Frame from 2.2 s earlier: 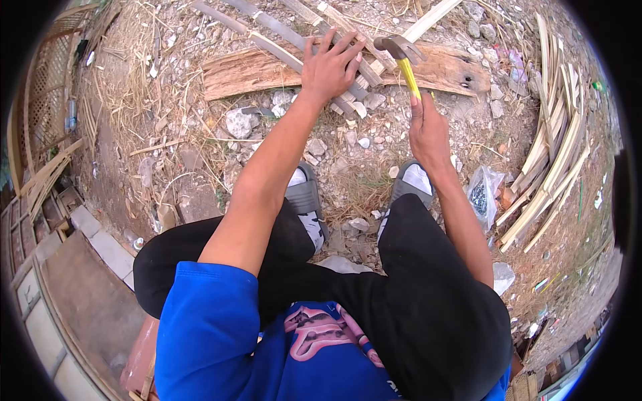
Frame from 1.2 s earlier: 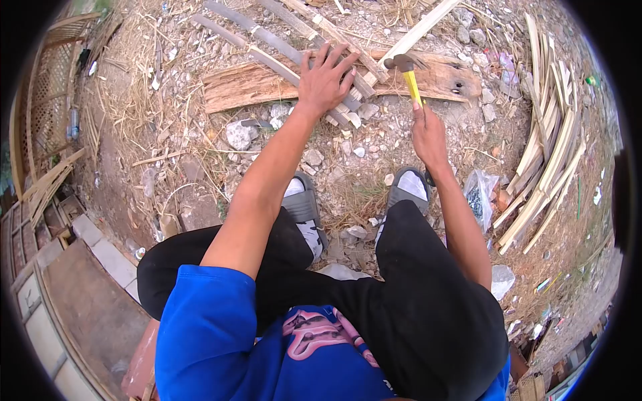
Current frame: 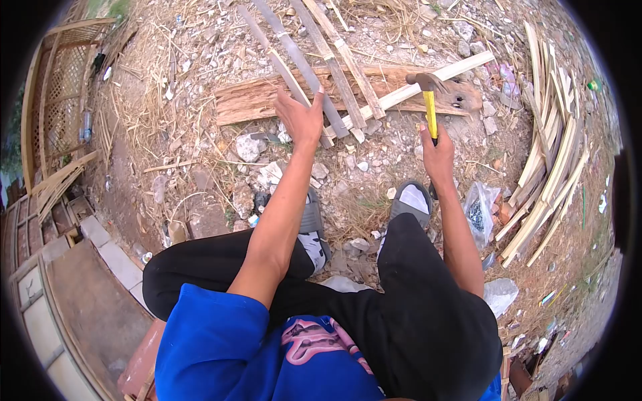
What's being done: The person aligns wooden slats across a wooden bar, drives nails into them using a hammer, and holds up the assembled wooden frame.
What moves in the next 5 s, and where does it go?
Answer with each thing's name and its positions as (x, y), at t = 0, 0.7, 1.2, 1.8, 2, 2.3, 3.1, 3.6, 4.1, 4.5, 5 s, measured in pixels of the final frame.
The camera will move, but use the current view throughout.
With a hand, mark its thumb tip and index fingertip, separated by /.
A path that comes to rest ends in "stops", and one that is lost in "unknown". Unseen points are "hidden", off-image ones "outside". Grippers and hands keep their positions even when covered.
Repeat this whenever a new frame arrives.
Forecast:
yellow-handled claw hammer: (431, 115) (426, 127) (433, 124) (408, 106) (419, 101) (409, 96) (409, 90) (444, 128) (441, 141) stops
wooden slat frame with crossbar: (319, 62) (319, 57) (337, 34) (327, 36) stops
left hand: (324, 89)/(283, 84) (290, 63)/(281, 62) (305, 28)/(294, 24) (334, 61)/(325, 43) (335, 62)/(328, 43) (335, 62)/(329, 42) (335, 62)/(326, 43) (346, 62)/(328, 44) (355, 57)/(329, 37) (352, 58)/(333, 37) (369, 62)/(354, 40)
right hand: (422, 127)/(427, 137) (419, 138)/(421, 147) (425, 137)/(424, 145) (408, 121)/(412, 122) (408, 115)/(411, 120) (409, 111)/(415, 120) (406, 107)/(414, 114) (436, 137)/(439, 143) (434, 152)/(438, 155) stops

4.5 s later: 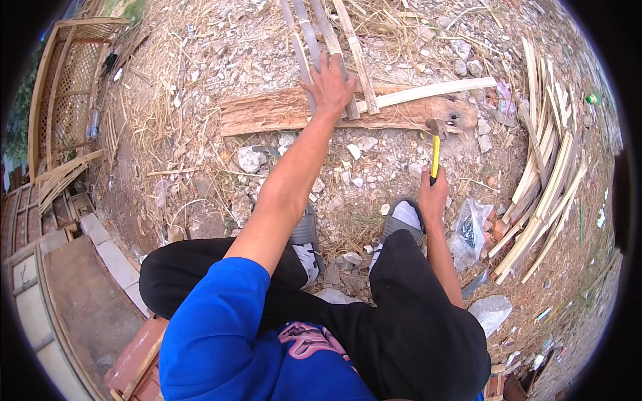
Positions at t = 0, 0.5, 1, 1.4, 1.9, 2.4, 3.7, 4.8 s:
yellow-handled claw hammer: (435, 159) (435, 160) (435, 160) (439, 162) (435, 170) (433, 176) (428, 194) (428, 194)
wooden slat frame with crossbar: (327, 52) (327, 52) (327, 52) (327, 52) (324, 57) (253, 53) (72, 324) (123, 119)
left hand: (351, 77)/(334, 56) (367, 81)/(353, 60) (372, 82)/(355, 57) (393, 119)/(386, 86) (396, 114)/(392, 86) outside/(250, 2) unknown
right hand: (426, 169)/(431, 171) (425, 169)/(430, 172) (424, 170)/(431, 172) (429, 174)/(435, 170) (435, 190)/(442, 179) (433, 197)/(441, 184) unknown

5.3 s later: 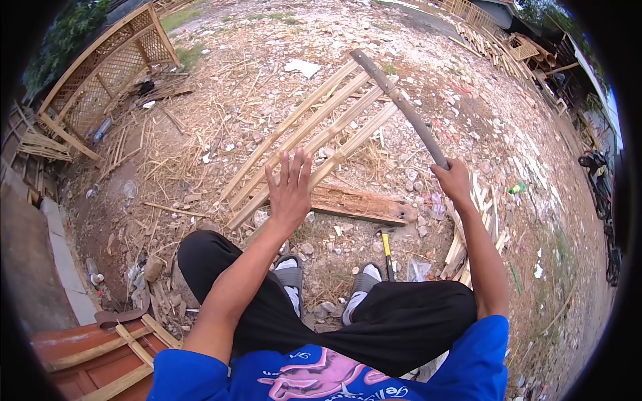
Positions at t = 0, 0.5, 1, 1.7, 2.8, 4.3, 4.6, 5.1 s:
wooden slat frame with crossbar: (331, 125) (334, 119) (334, 126) (316, 110) (267, 155) (271, 158) (281, 153) (291, 150)
left hand: (300, 187)/(308, 156) (301, 181)/(309, 150) (320, 193)/(314, 156) (320, 170)/(302, 141) (303, 167)/(267, 154) (300, 173)/(316, 141) (302, 179)/(315, 149) (300, 180)/(307, 158)
right hand: (432, 169)/(438, 170) (437, 166)/(442, 169) (436, 170)/(441, 169) (401, 175)/(409, 177) (380, 185)/(383, 178) (363, 201)/(370, 205) (364, 201)/(369, 205) (372, 197)/(375, 205)

